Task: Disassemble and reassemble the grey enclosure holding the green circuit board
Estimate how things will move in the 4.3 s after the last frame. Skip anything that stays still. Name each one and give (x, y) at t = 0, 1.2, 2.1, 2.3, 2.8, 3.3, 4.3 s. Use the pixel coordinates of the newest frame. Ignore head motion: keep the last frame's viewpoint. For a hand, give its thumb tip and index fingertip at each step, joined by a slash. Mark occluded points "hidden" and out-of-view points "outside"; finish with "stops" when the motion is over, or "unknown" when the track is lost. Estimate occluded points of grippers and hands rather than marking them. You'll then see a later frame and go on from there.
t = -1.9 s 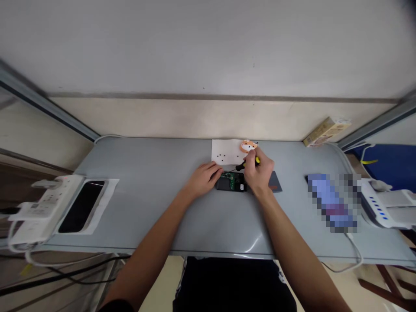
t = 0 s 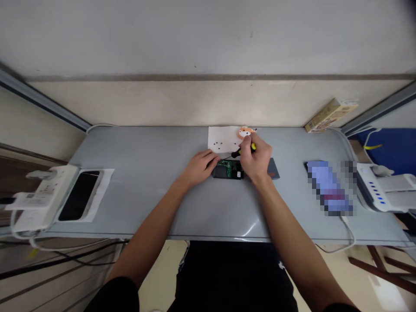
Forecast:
black and yellow screwdriver: (240, 152) (229, 143) (232, 143) (230, 140) (232, 143) (235, 144) (234, 139)
right hand: (247, 137)/(247, 151) (239, 125)/(227, 129) (243, 120)/(237, 129) (248, 118)/(235, 127) (248, 117)/(240, 130) (245, 121)/(241, 134) (252, 118)/(237, 131)

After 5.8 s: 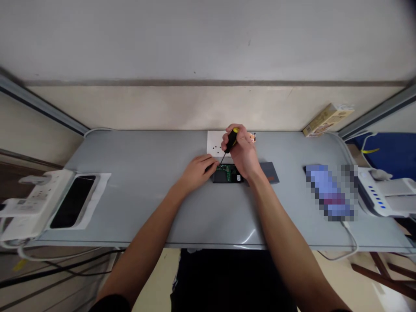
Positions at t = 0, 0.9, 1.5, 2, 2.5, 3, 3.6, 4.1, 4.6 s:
right hand: (242, 125)/(232, 135) (248, 124)/(234, 138) (246, 125)/(232, 139) (251, 123)/(236, 136) (249, 125)/(235, 138) (247, 125)/(235, 139) (250, 124)/(236, 140) (249, 124)/(234, 140) (246, 124)/(234, 140)

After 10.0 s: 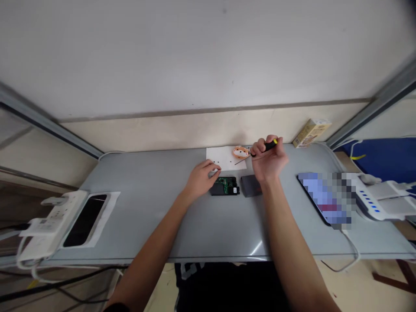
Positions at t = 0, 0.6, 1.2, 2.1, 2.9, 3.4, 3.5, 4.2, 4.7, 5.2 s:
black and yellow screwdriver: (259, 151) (279, 147) (263, 182) (262, 183) (261, 182) (261, 182) (261, 183) (260, 183) (261, 182) (264, 209)
green circuit board: (227, 185) (227, 185) (229, 186) (231, 202) stops
left hand: (219, 169)/(221, 170) (233, 173)/(232, 165) (232, 198)/(234, 179) (203, 180)/(205, 174) (206, 182)/(209, 176) (205, 181)/(209, 175) (205, 181)/(209, 176) (205, 182)/(210, 178) (204, 181)/(209, 176) (204, 181)/(208, 175)
right hand: (282, 133)/(269, 144) (312, 130)/(291, 141) (252, 183)/(249, 175) (253, 181)/(249, 179) (249, 179)/(248, 176) (250, 180)/(248, 177) (250, 180)/(249, 177) (251, 180)/(249, 177) (251, 180)/(249, 178) (253, 206)/(250, 204)

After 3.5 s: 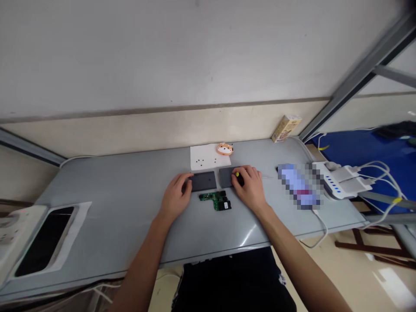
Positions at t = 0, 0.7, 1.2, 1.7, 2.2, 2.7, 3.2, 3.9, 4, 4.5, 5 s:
black and yellow screwdriver: (245, 178) (244, 178) (245, 177) (249, 202) (249, 201) (246, 204) (248, 195) (245, 193) stops
right hand: (234, 176)/(233, 174) (235, 176)/(233, 174) (235, 176)/(234, 174) (238, 201)/(235, 200) (238, 205)/(234, 201) (238, 208)/(233, 205) (244, 209)/(233, 210) (243, 204)/(231, 195) stops

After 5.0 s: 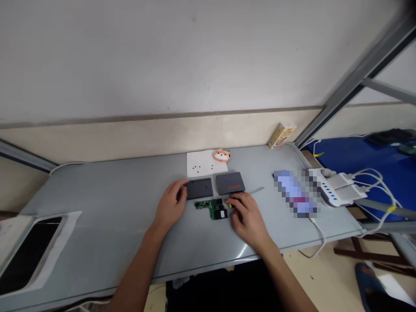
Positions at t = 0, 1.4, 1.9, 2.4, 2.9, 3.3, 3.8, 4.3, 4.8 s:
black and yellow screwdriver: (241, 199) (239, 202) (240, 201) (239, 203) (238, 200) (232, 212) (221, 183) (218, 187) (219, 189)
green circuit board: (214, 208) (214, 208) (214, 208) (214, 208) (214, 208) (211, 210) (203, 184) (202, 186) (203, 188)
right hand: (238, 213)/(226, 203) (241, 220)/(228, 215) (272, 215)/(265, 209) (251, 213)/(237, 202) (241, 210)/(225, 200) (220, 226)/(215, 206) (207, 193)/(206, 185) (206, 197)/(204, 188) (207, 198)/(206, 190)

